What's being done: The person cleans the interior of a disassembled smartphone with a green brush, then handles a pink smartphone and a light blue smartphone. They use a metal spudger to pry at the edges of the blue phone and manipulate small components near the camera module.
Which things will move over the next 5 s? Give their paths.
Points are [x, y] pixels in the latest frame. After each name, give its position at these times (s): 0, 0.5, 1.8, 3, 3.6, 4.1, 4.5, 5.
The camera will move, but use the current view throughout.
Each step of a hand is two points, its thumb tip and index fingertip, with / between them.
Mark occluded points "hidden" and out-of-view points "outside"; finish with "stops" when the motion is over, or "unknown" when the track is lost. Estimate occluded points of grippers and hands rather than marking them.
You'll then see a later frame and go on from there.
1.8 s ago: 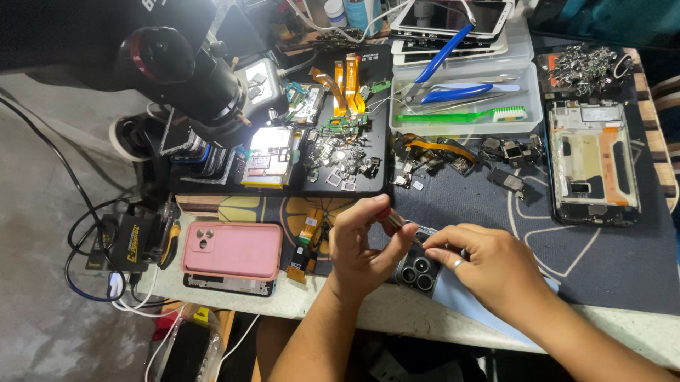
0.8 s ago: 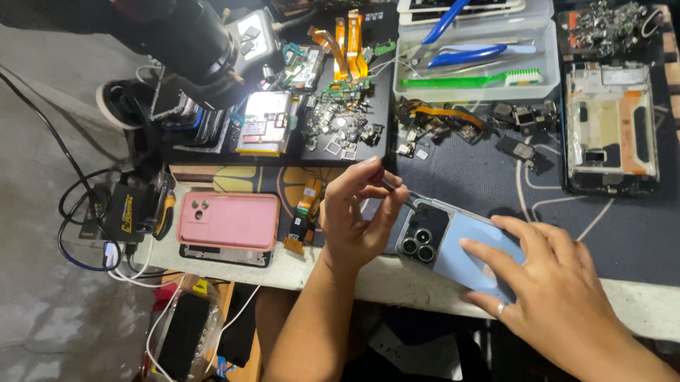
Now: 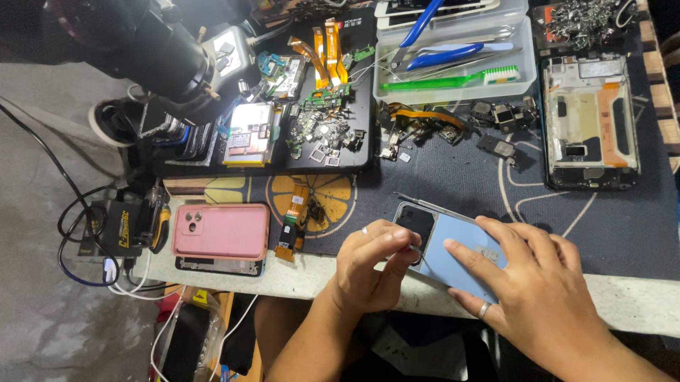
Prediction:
small precision screwdriver with red cap: [409, 247] hidden hidden hidden [413, 258] [409, 251] [399, 243] [386, 235]
left hand: [413, 247]/[402, 233] [414, 251]/[415, 239] [427, 257]/[427, 237] [433, 261]/[427, 245] [424, 254]/[421, 238] [431, 248]/[408, 236] [419, 246]/[384, 231] [403, 242]/[361, 217]
right hand: [460, 297]/[450, 244] [459, 300]/[451, 245] [446, 291]/[440, 251] [441, 276]/[436, 243] [441, 277]/[434, 240] [436, 277]/[433, 242] [435, 276]/[434, 242] [440, 261]/[441, 246]

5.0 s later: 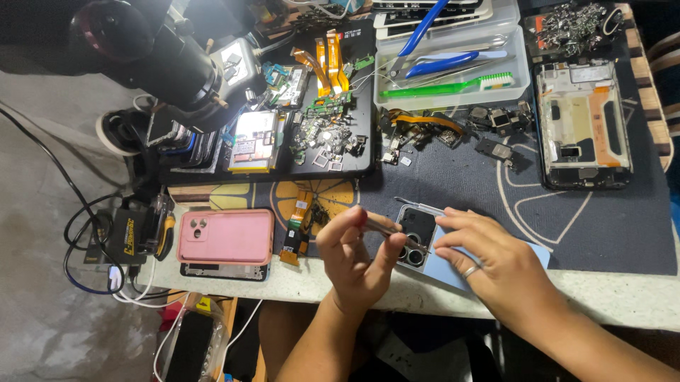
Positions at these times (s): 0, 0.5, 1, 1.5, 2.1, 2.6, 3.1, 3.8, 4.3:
left hand: [403, 238]/[363, 214] [406, 239]/[371, 216] [394, 230]/[368, 219] [398, 232]/[379, 224] stops
right hand: [439, 257]/[440, 243] [435, 252]/[431, 232] [427, 277]/[424, 239] [427, 276]/[422, 239] [431, 276]/[419, 240] stops

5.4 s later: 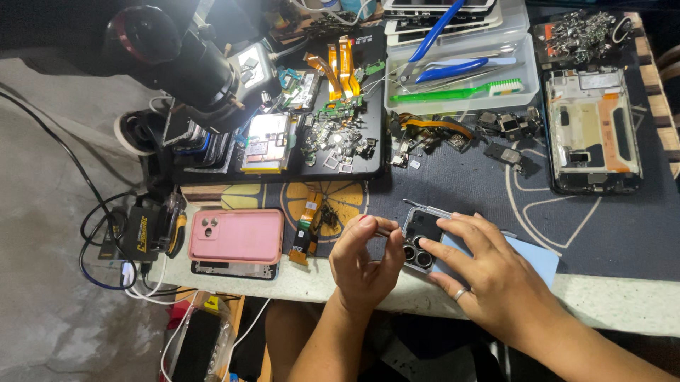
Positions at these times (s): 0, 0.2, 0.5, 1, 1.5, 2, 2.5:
small precision screwdriver with red cap: [382, 230] [382, 230] [382, 229] [383, 231] [374, 230] [381, 231] [396, 231]
left hand: [396, 231]/[366, 220] [397, 238]/[357, 218] [392, 236]/[353, 215] [397, 239]/[357, 219] [384, 229]/[355, 221] [393, 231]/[375, 224] [400, 237]/[391, 227]
right hand: [434, 279]/[425, 242] [433, 274]/[426, 240] [435, 258]/[433, 241] [423, 252]/[422, 235] [422, 272]/[420, 244] stops

